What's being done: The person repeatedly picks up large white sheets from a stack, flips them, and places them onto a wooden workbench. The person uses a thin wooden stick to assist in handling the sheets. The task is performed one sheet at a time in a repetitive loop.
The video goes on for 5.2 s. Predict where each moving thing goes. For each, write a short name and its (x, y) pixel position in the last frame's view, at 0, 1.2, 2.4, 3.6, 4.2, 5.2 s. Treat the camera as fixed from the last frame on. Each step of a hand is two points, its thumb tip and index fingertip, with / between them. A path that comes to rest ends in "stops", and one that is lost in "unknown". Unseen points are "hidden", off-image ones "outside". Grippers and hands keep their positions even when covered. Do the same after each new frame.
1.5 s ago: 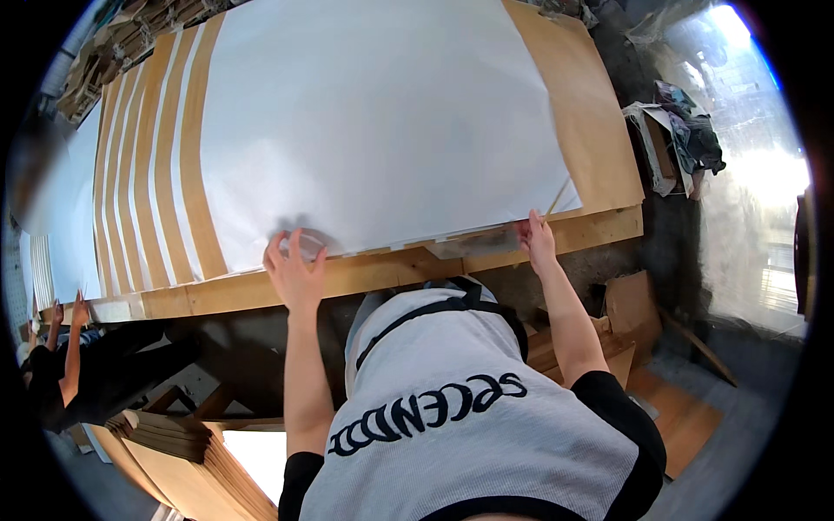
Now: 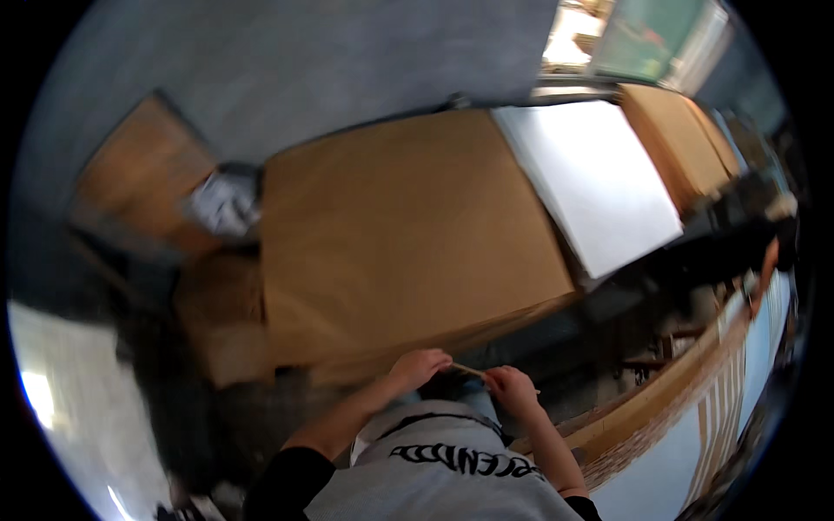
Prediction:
thin wooden stick: (487, 376) (305, 259) (335, 280) (533, 304) (494, 276) (526, 318)
bunch of brown paper sheets: (404, 228) (365, 223) (373, 233) (406, 231) (390, 219) (382, 258)
left hand: (447, 365)/(448, 364) (320, 390)/(319, 385) (316, 322)/(319, 327) (362, 332)/(368, 335) (342, 335)/(347, 339) (366, 338)/(378, 346)
right hand: (489, 379)/(491, 377) (307, 263)/(314, 267) (334, 282)/(336, 280) (523, 298)/(520, 316) (488, 285)/(490, 294) (517, 308)/(517, 315)

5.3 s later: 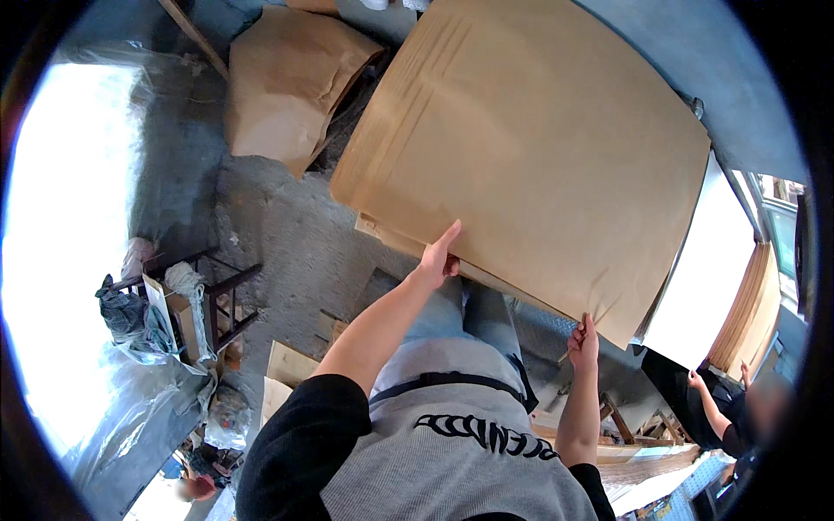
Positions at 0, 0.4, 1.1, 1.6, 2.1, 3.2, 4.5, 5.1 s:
thin wooden stick: (588, 331) (586, 331) (577, 328) (631, 350) (631, 340) (704, 271) (641, 298) (634, 289)
bunch of brown paper sheets: (532, 156) (535, 156) (575, 189) (556, 168) (552, 166) (556, 160) (572, 280) (577, 303)
large white paper sheet: (701, 267) (701, 267) (701, 267) (697, 275) (691, 271) (714, 287) (520, 129) (514, 146)
left hand: (457, 225)/(462, 241) (462, 228)/(461, 245) (431, 233)/(434, 241) (416, 227)/(419, 234) (411, 226)/(412, 234) (452, 228)/(455, 233) (437, 243)/(447, 253) (434, 268)/(437, 268)
right hand: (590, 316)/(586, 319) (589, 314)/(584, 322) (575, 317)/(568, 328) (627, 345)/(624, 346) (626, 337)/(623, 338) (702, 269)/(694, 264) (633, 284)/(630, 281) (634, 285)/(631, 283)

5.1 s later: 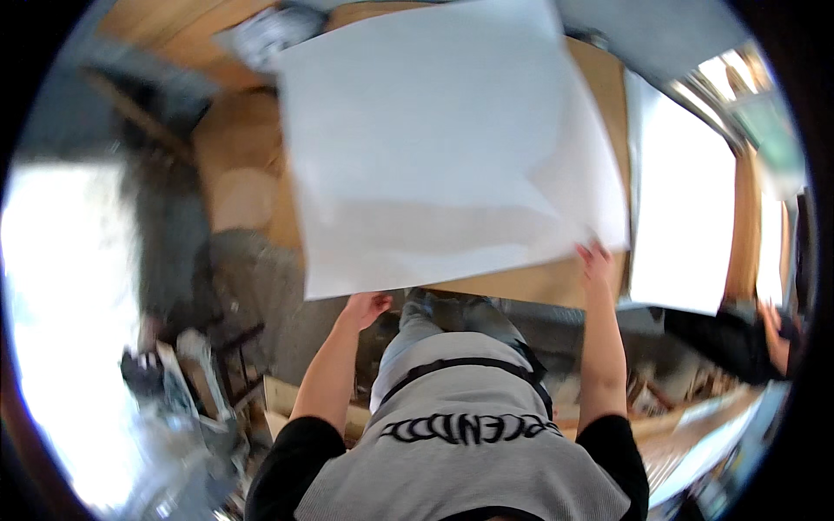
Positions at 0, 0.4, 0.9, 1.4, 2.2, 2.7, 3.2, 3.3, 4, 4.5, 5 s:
thin wooden stick: (596, 245) (597, 328) (597, 338) (603, 324) (601, 334) (567, 316) (569, 311) (571, 311) (588, 289) (619, 429) outside
bunch of brown paper sheets: (534, 280) (310, 187) (317, 187) (318, 181) (309, 179) (316, 137) (332, 122) (338, 118) (450, 68) (608, 270) (714, 494)
large white paper sheet: (437, 156) (476, 170) (491, 180) (476, 183) (482, 188) (513, 185) (530, 185) (537, 186) (569, 185) (611, 223) (760, 420)
left hand: (380, 287)/(383, 286) (369, 294)/(369, 287) (367, 298)/(372, 293) (354, 265)/(358, 268) (341, 267)/(347, 270) (326, 271)/(333, 275) (327, 268)/(336, 273) (341, 266)/(351, 273) (330, 171)/(344, 175) outside unknown
right hand: (592, 241)/(591, 240) (613, 298)/(611, 297) (614, 312)/(611, 308) (618, 299)/(614, 296) (612, 312)/(605, 312) (561, 309)/(553, 315) (561, 304)/(554, 312) (562, 306)/(556, 313) (580, 295)/(568, 308) (619, 345)/(604, 351) outside

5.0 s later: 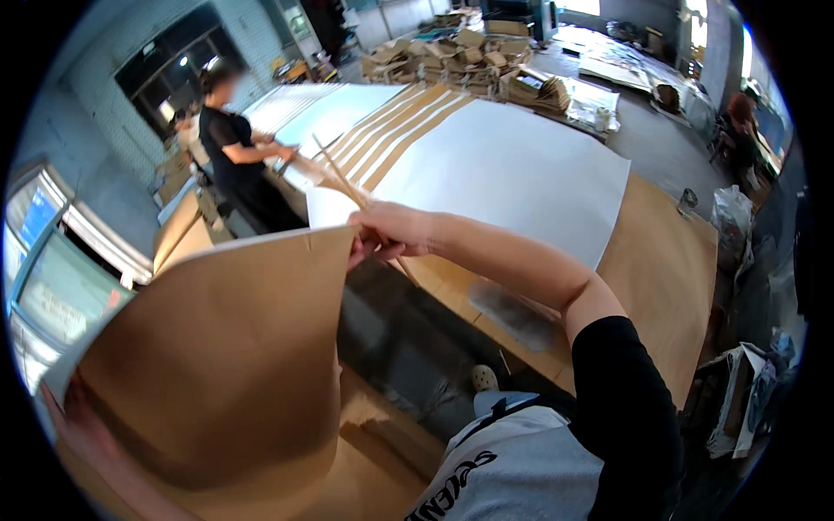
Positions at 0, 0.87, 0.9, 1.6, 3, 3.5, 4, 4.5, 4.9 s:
thin wooden stick: (360, 202) hidden hidden (589, 341) (591, 347) (590, 347) (577, 338) stops
bunch of brown paper sheets: (215, 365) (544, 78) outside (438, 158) (432, 168) (431, 165) (421, 161) (431, 151) (427, 157)
large white paper sheet: (195, 254) (539, 30) (524, 66) (507, 197) (500, 195) (497, 195) (496, 199) (508, 209) (505, 200)
left hand: (42, 388)/(47, 372) (343, 30)/(352, 22) (359, 40)/(366, 32) (438, 220)/(444, 227) (401, 216)/(402, 223) (399, 217)/(400, 224) (421, 226)/(422, 220) (425, 234)/(426, 228) (424, 234)/(426, 228)
right hand: (351, 223)/(360, 246) (719, 158)/(710, 156) (717, 181)/(710, 181) (591, 326)/(587, 328) (594, 331)/(589, 332) (591, 332)/(589, 335) (581, 323)/(578, 325) (574, 323)/(571, 326) (573, 327)/(571, 329)

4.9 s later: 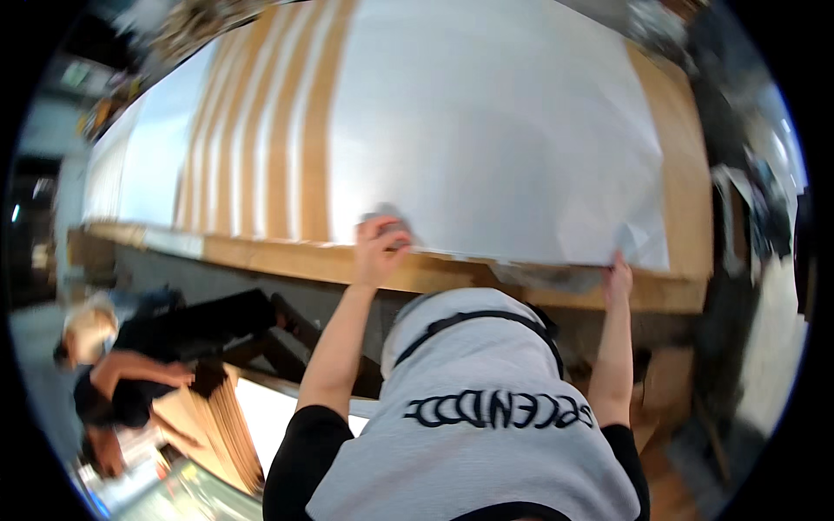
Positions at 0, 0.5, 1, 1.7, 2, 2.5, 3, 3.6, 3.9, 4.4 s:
thin wooden stick: (626, 260) (629, 258) (621, 278) (525, 322) (511, 375) (584, 445) (591, 456) (609, 475) (584, 485) (588, 488)
bunch of brown paper sheets: (319, 124) (320, 115) (315, 111) (311, 142) (311, 142) hidden hidden hidden hidden hidden
large white paper sheet: (489, 137) (513, 135) (532, 145) (488, 158) (488, 158) (488, 158) hidden hidden hidden hidden
bunch of brown paper sheets: hidden hidden hidden (514, 499) (514, 499) (514, 499) (514, 499) (572, 488) (556, 481) (559, 483)
left hand: (406, 248)/(404, 240) (403, 248)/(402, 240) (401, 249)/(400, 242) (495, 366)/(492, 361) (529, 404)/(525, 402) (614, 417)/(611, 416) (645, 382)/(642, 384) (647, 396)/(644, 397) (656, 394)/(653, 394) (660, 393)/(657, 393)
right hand: (620, 252)/(612, 247) (620, 249)/(611, 250) (622, 262)/(613, 269) (536, 321)/(534, 317) (516, 373)/(512, 366) (584, 447)/(579, 445) (591, 457)/(591, 455) (611, 477)/(613, 472) (588, 485)/(589, 481) (590, 488)/(592, 483)

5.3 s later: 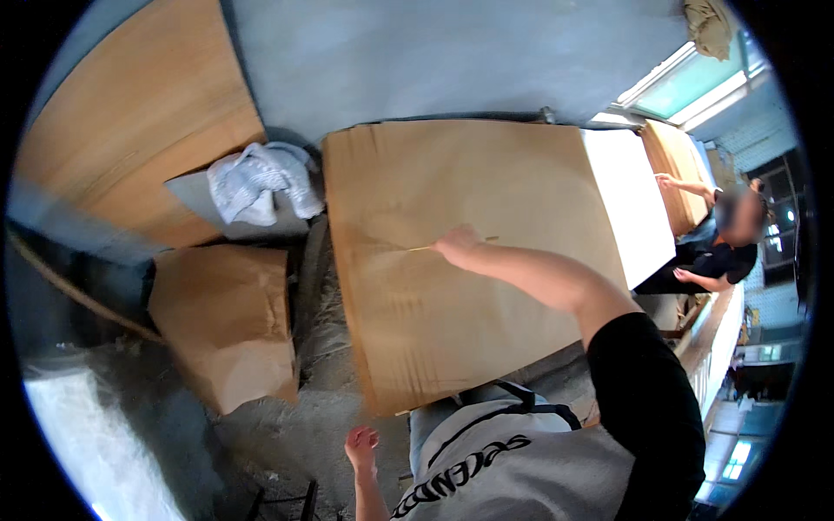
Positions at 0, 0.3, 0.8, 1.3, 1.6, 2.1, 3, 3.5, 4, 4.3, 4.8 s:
thin wooden stick: (448, 245) (392, 253) (397, 251) (400, 255) (429, 246) (426, 256) (472, 257) (467, 271) (483, 280) (513, 295) (522, 311)
bunch of brown paper sheets: (476, 247) (480, 245) (478, 244) (482, 241) (482, 244) (477, 248) (481, 248) (479, 254) (492, 257) (502, 255) (519, 252)
left hand: (364, 431)/(367, 428) (372, 413)/(375, 409) (378, 412)/(380, 409) (377, 414)/(381, 412) (373, 425)/(375, 424) (371, 434)/(373, 432) (373, 443)/(376, 442) (370, 449)/(372, 448) (371, 434)/(373, 432) (428, 387)/(429, 383) (467, 353)/(464, 335)
right hand: (434, 255)/(435, 253) (384, 261)/(388, 265) (397, 259)/(379, 257) (391, 263)/(388, 261) (420, 253)/(408, 256) (421, 263)/(413, 265) (462, 267)/(450, 269) (450, 280)/(453, 283) (478, 283)/(465, 280) (518, 300)/(506, 291) (526, 319)/(514, 314)

